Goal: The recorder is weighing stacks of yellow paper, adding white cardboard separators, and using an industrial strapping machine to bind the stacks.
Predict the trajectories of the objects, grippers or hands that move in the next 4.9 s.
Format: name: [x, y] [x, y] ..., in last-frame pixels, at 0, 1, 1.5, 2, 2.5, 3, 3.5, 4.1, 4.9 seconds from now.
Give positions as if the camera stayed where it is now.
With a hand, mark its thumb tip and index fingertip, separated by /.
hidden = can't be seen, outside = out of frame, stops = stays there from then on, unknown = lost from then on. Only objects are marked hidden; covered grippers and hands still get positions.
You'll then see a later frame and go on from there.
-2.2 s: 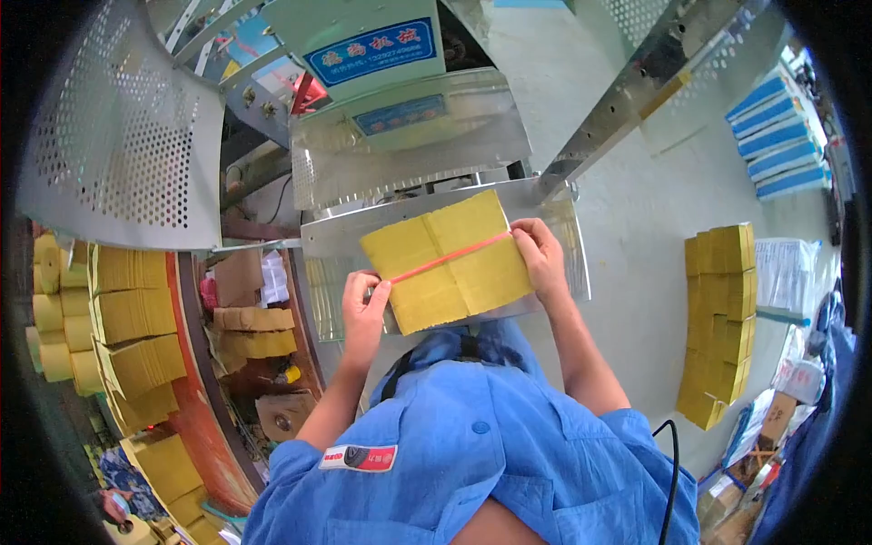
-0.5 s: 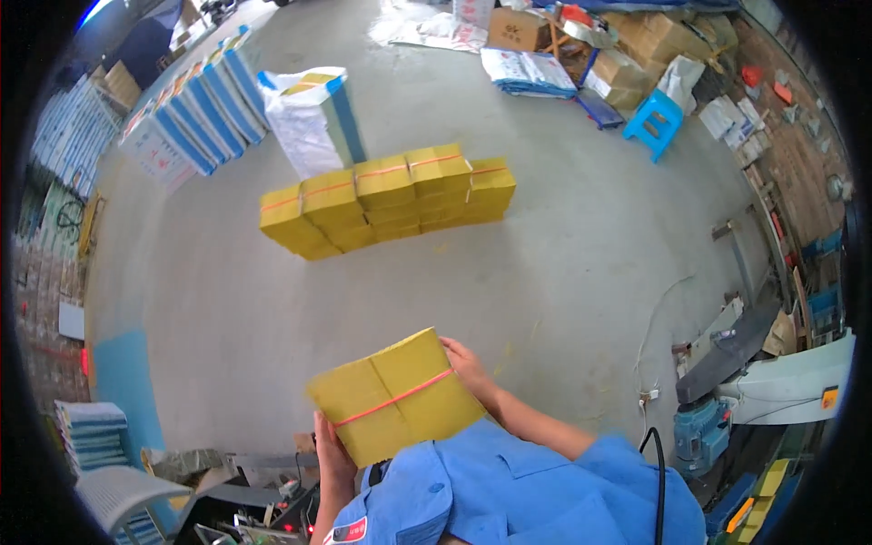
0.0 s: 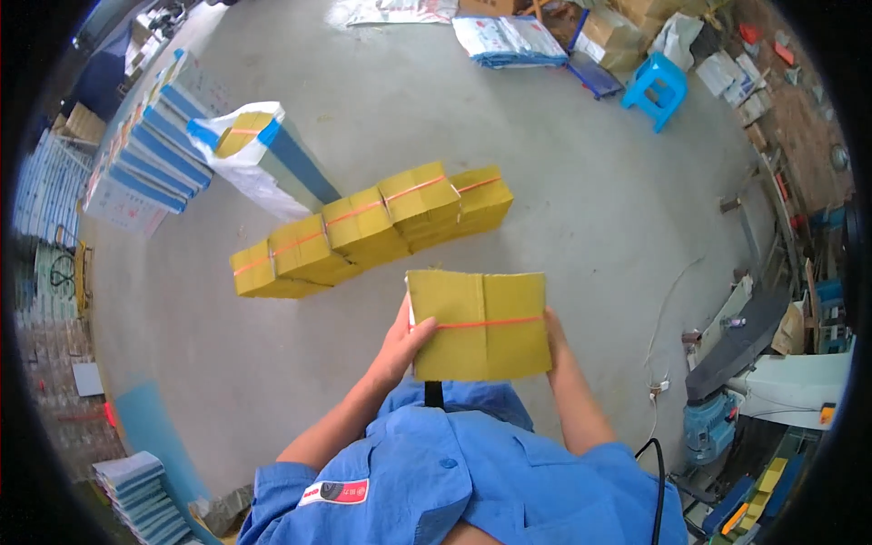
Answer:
yellow paper stack: [480, 324] [479, 201] [483, 192] hidden hidden hidden hidden hidden hidden
left hand: [431, 318]/[424, 291] [470, 198]/[452, 197] [461, 194]/[455, 203] [440, 369]/[427, 358] outside outside outside outside outside
right hand: [531, 299]/[512, 304] [506, 186]/[501, 189] [520, 173]/[521, 174] [416, 340]/[408, 351] outside outside outside outside outside

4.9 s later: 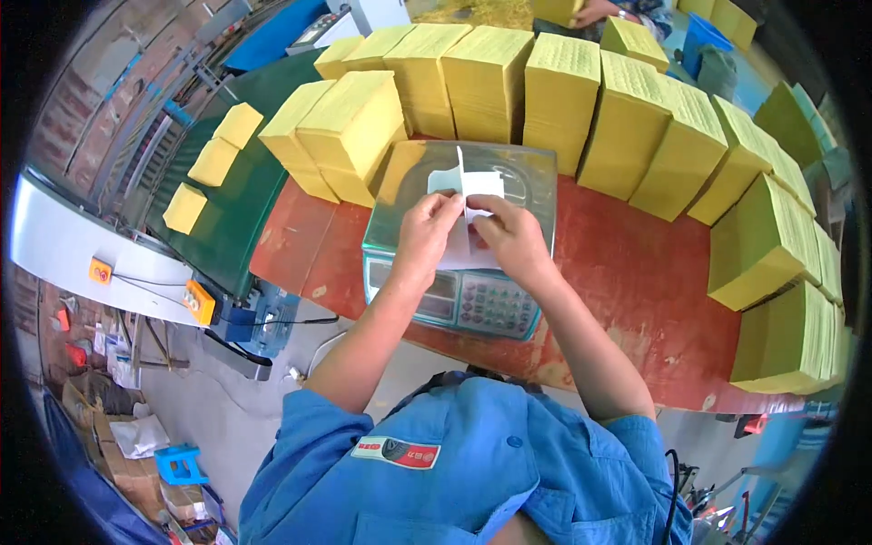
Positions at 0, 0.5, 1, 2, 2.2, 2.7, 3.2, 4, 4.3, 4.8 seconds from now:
right hand: [481, 224]/[473, 206] [481, 222]/[473, 202] [481, 223]/[471, 207] [477, 226]/[474, 206] [478, 227]/[473, 208] [478, 218]/[473, 209] [472, 214]/[473, 216] [472, 215]/[471, 218] [474, 216]/[473, 219] [469, 209]/[478, 192]

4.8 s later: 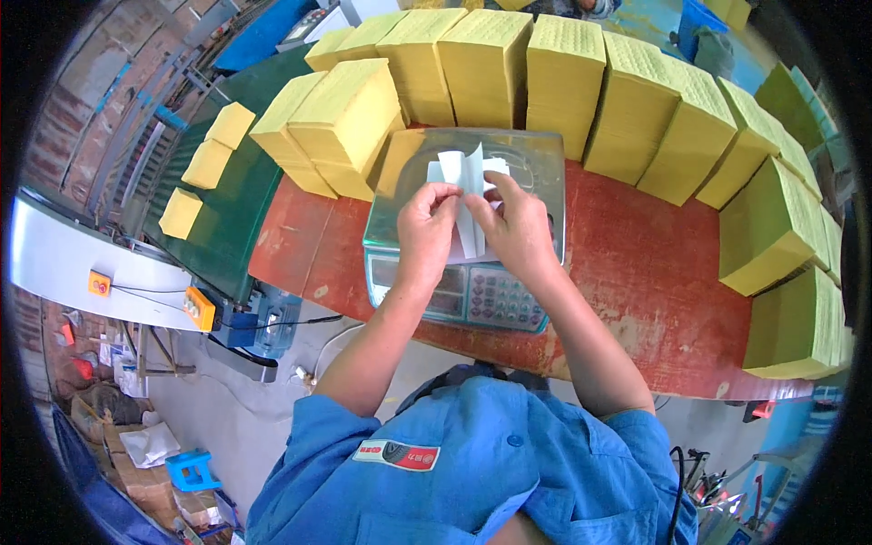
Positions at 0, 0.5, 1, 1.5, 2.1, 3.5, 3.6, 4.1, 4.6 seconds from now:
yellow paper stack: [790, 326] [790, 326] [790, 326] [790, 326] [790, 326] [739, 375] [747, 370] [714, 443] outside
white cardboard separator: [451, 174] [493, 222] [841, 307] [809, 302] [805, 299] [784, 400] [794, 391] [727, 441] hidden
white cardboard separator: [473, 199] [590, 230] [707, 366] [719, 376] [714, 377] [703, 424] [707, 424] [679, 496] outside
left hand: [454, 194]/[458, 196] [466, 233]/[476, 214] [833, 293]/[833, 292] [805, 289]/[798, 299] [803, 289]/[796, 290] [788, 396]/[810, 371] [792, 393]/[823, 357] [759, 434]/[765, 397] outside/[688, 535]
right hand: [477, 198]/[485, 180] [632, 240]/[636, 259] [721, 375]/[716, 384] [730, 378]/[727, 382] [725, 378]/[721, 379] [714, 405]/[714, 392] [721, 408]/[719, 396] [692, 492]/[693, 484] outside

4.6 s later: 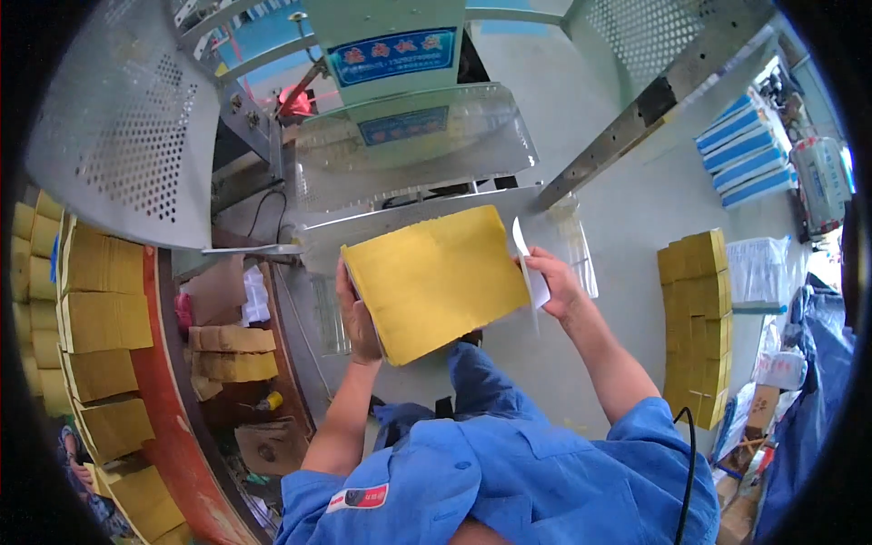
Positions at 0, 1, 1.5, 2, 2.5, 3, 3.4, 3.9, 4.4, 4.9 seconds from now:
yellow paper stack: [436, 282] [453, 269] [455, 266] [463, 258] [482, 220] [498, 209] [499, 196] [499, 207] [486, 230] [481, 252]
white cardboard separator: [529, 277] [509, 229] [512, 225] hidden hidden hidden hidden hidden [550, 189] hidden
left hand: [358, 306]/[346, 263] [360, 286]/[367, 276] [366, 283]/[368, 272] [385, 284]/[383, 272] [431, 293]/[408, 253] [462, 273]/[442, 244] [472, 270]/[457, 248] [464, 270]/[445, 253] [411, 252]/[407, 245] [392, 259]/[394, 261]
right hand: [527, 258]/[517, 257] [512, 239]/[509, 230] [515, 232]/[511, 230] [524, 229]/[509, 225] [547, 210]/[544, 201] [602, 215]/[605, 204] [515, 212]/[523, 149] [591, 233]/[601, 208] [546, 225]/[549, 214] [544, 231]/[534, 230]

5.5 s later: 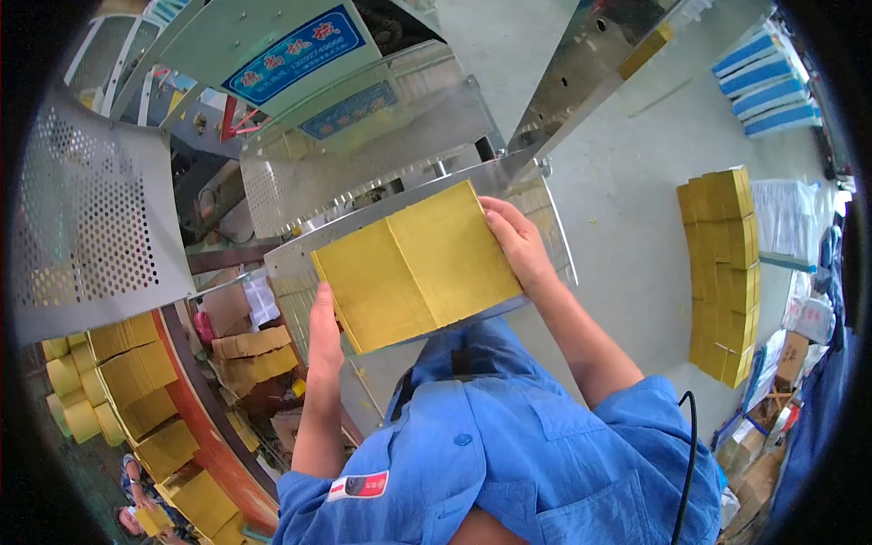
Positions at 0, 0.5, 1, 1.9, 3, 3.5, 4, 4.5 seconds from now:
yellow paper stack: [417, 266] [417, 268] [417, 266] [423, 269] [398, 179] [404, 180] [412, 169] [413, 165]
right hand: [489, 216]/[478, 206] [494, 224]/[481, 215] [495, 220]/[483, 214] [505, 223]/[492, 211] [481, 137]/[462, 134] [480, 142]/[458, 138] [480, 136]/[462, 141] [483, 141]/[463, 148]

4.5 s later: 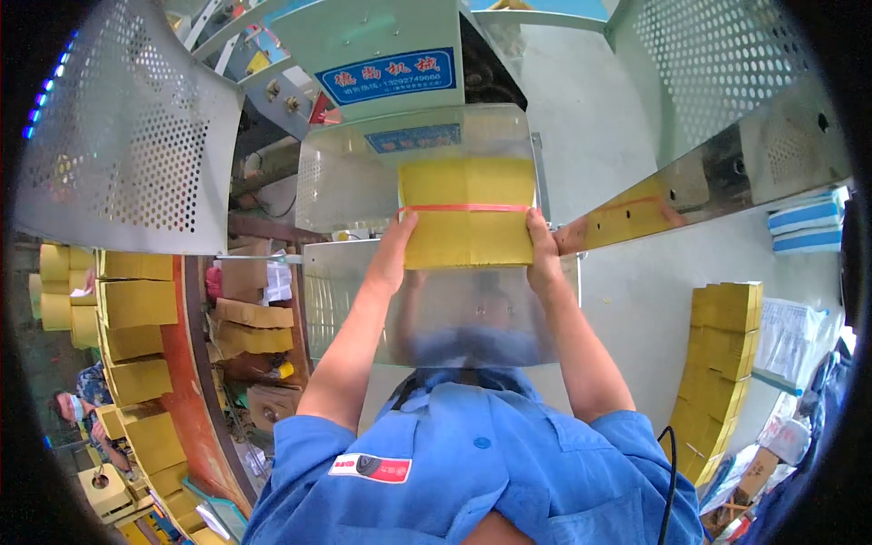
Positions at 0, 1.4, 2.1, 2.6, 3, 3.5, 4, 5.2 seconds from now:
yellow paper stack: [467, 213] [407, 317] [601, 472] [698, 406] [753, 342] [755, 313] [748, 312] hidden
white cardboard separator: hidden hidden hidden hidden [766, 300] [759, 279] [749, 283] hidden
white cardboard separator: hidden [469, 299] hidden hidden [758, 373] [760, 341] [755, 340] hidden
left hand: [413, 214]/[422, 205] [351, 292]/[378, 294] [628, 430]/[622, 439] [723, 362]/[711, 369] [776, 312]/[764, 307] [774, 293]/[762, 283] [765, 294]/[756, 285] [594, 447]/[580, 442]
right hand: [535, 210]/[514, 209] [474, 315]/[474, 306] [614, 486]/[616, 477] [702, 430]/[697, 420] [750, 368]/[746, 361] [749, 338]/[745, 334] [743, 340]/[738, 339] [630, 363]/[618, 365]

